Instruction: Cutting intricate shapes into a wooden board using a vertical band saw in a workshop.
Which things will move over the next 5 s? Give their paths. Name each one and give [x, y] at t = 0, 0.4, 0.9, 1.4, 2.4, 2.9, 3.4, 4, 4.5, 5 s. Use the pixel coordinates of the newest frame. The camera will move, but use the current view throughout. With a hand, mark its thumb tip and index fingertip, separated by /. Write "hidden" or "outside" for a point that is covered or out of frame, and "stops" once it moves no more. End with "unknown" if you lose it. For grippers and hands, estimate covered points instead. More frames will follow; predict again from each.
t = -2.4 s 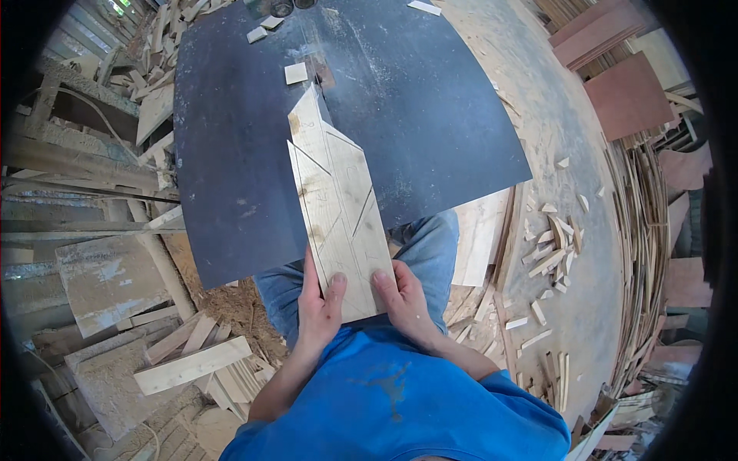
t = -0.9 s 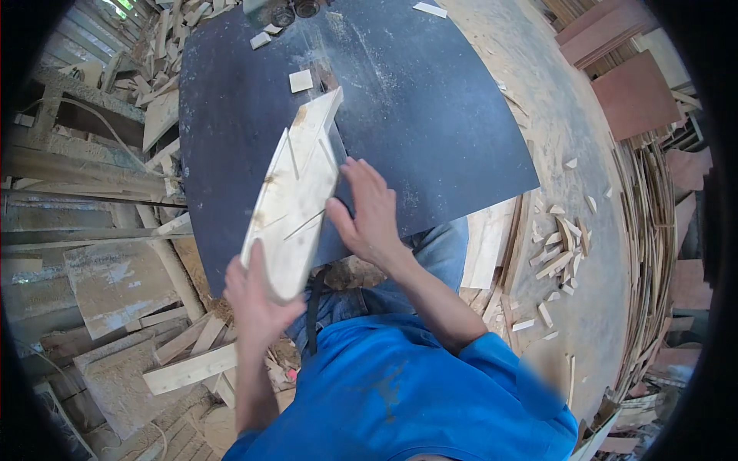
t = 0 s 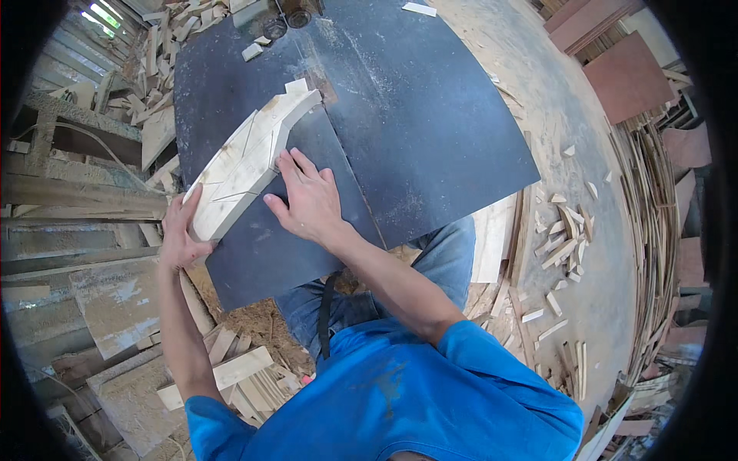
pale wooden board with pencil lines and saw cuts: [244, 165] [244, 160] [243, 156] [243, 155] [327, 226] [356, 211] [358, 208] [356, 206] stops
left hand: [212, 248]/[201, 187] [207, 242]/[200, 181] [208, 240]/[200, 179] [211, 242]/[200, 179] [331, 249]/[285, 210] [362, 242]/[312, 194] [365, 238]/[312, 191] [362, 240]/[309, 191] [362, 232]/[311, 184] [362, 234]/[310, 186]
right hand: [273, 199]/[285, 158] [270, 198]/[284, 155] [269, 194]/[285, 150] [269, 190]/[286, 146] [373, 303]/[379, 272] [410, 274]/[411, 248] [411, 270]/[412, 245] stops

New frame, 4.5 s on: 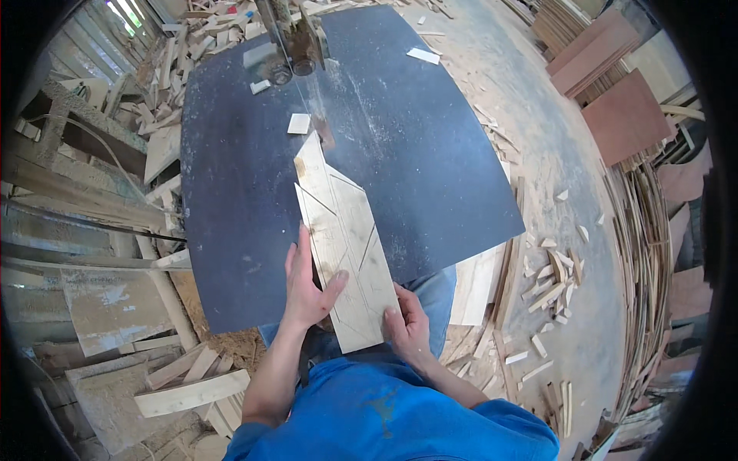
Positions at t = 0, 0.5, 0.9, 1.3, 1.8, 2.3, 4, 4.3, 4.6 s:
pale wooden board with pencil lines and saw cuts: [343, 248] [341, 249] [341, 247] [341, 247] [339, 244] [339, 235] [339, 233] [341, 238] [339, 232]
left hand: [348, 278]/[304, 228] [348, 279]/[303, 230] [347, 277]/[303, 229] [345, 275]/[301, 227] [345, 271]/[301, 224] [342, 261]/[300, 215] [342, 262]/[299, 213] [344, 266]/[301, 217] [343, 258]/[301, 209]
right hand: [390, 310]/[393, 286] [389, 311]/[393, 287] [388, 310]/[392, 286] [386, 310]/[392, 285] [384, 306]/[390, 283] [384, 296]/[389, 275] stops

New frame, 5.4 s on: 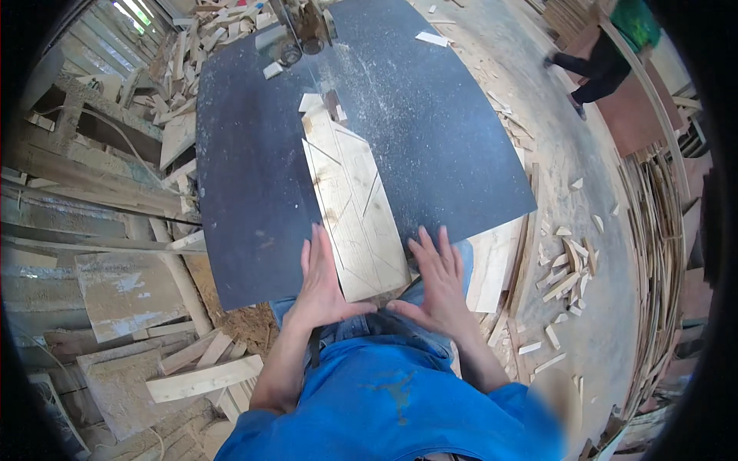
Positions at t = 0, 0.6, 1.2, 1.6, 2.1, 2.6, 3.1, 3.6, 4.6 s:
pale wooden board with pencil lines and saw cuts: [352, 204] [353, 203] [351, 198] [351, 194] [349, 189] [348, 184] [347, 179] [346, 175] [344, 167]
left hand: [375, 308]/[325, 227] [376, 299]/[328, 220] [376, 294]/[327, 215] [371, 291]/[322, 214] [370, 285]/[325, 207] [368, 282]/[322, 203] [367, 277]/[323, 199] [364, 271]/[322, 193] [360, 264]/[317, 190]
right hand: [392, 302]/[415, 245] [396, 293]/[408, 237] [390, 287]/[406, 229] [390, 283]/[405, 225] [382, 280]/[401, 223] [383, 274]/[401, 218] [381, 269]/[398, 214] [381, 264]/[397, 206] [380, 251]/[395, 195]

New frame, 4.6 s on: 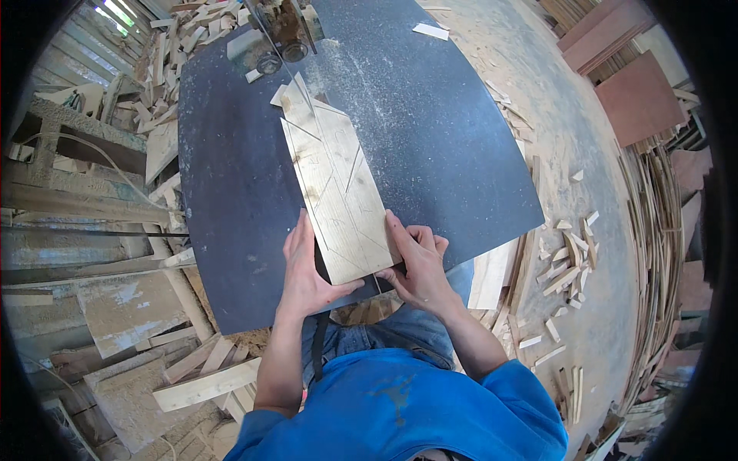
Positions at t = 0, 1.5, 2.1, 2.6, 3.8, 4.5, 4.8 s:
pale wooden board with pencil lines and saw cuts: [338, 182] [335, 174] [333, 169] stops
left hand: [359, 286]/[310, 209] [357, 274]/[308, 199] [357, 267]/[308, 192] [357, 262]/[308, 189] [355, 253]/[311, 190] [352, 249]/[309, 188] [347, 252]/[306, 191]
right hand: [380, 273]/[395, 214] [374, 262]/[391, 203] [373, 255]/[389, 195] [373, 249]/[389, 192] [376, 239]/[388, 190] [376, 236]/[384, 190] [374, 241]/[381, 196]

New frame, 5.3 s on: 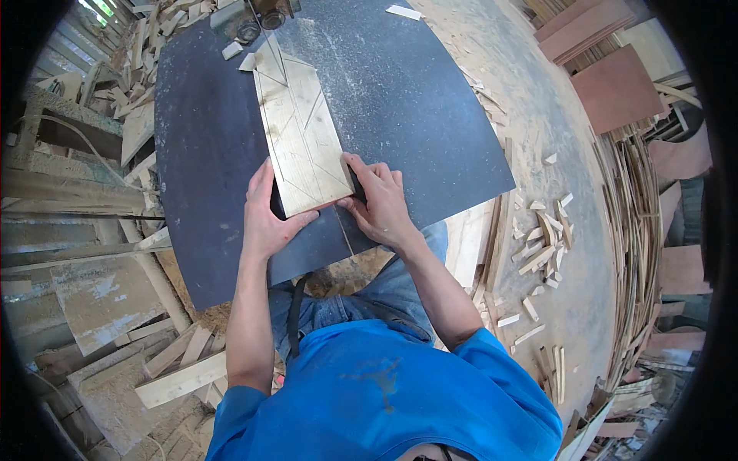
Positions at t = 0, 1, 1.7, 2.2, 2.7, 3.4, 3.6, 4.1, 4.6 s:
pale wooden board with pencil lines and saw cuts: [301, 124] [299, 121] [345, 136] [304, 131] [299, 133] [322, 147] stops
slant-ended cut wooden piece: hidden hidden [310, 76] [259, 62] [201, 88] [387, 249] [506, 257] hidden hidden
left hand: [317, 215]/[276, 155] [315, 211]/[274, 152] [334, 51]/[324, 51] [265, 19]/[265, 13] [167, 61]/[171, 65] [319, 206]/[333, 198] [367, 241]/[371, 226] [316, 250]/[318, 234] [342, 241]/[309, 209]
right hand: [341, 202]/[348, 155] [340, 195]/[346, 152] [358, 207]/[368, 174] [324, 202]/[333, 164] [326, 204]/[332, 166] [427, 275]/[420, 268] [506, 289]/[501, 289] [542, 246]/[533, 245] [376, 242]/[403, 181]

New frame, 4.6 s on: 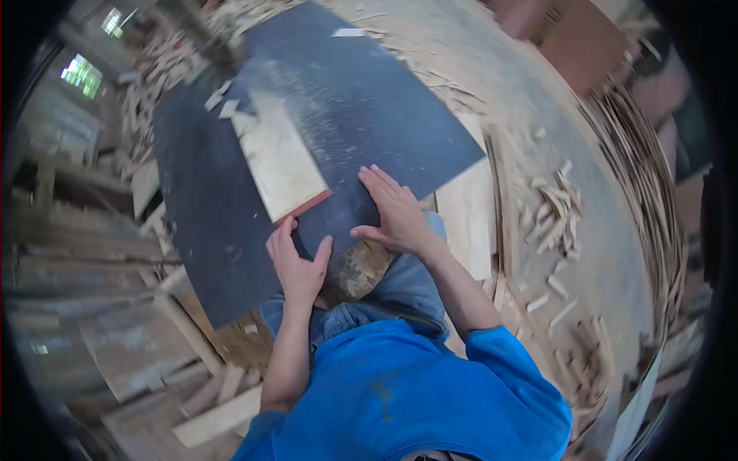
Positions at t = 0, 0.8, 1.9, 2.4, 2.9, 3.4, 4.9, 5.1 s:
pale wooden board with pencil lines and saw cuts: [281, 159] [266, 160] [265, 152] [265, 152] [264, 150] [263, 147] [288, 200] [295, 213]
left hand: [327, 241]/[291, 218] [292, 223]/[265, 203] [289, 219]/[262, 200] [288, 215]/[262, 196] [284, 210]/[263, 193] [284, 206]/[262, 193] [319, 275]/[291, 248] [331, 288]/[303, 264]
right hand: [355, 234]/[364, 174] [318, 205]/[314, 169] [316, 196]/[312, 163] [316, 193]/[312, 160] [313, 188]/[311, 158] [312, 184]/[309, 156] [355, 256]/[347, 214] [365, 272]/[356, 227]

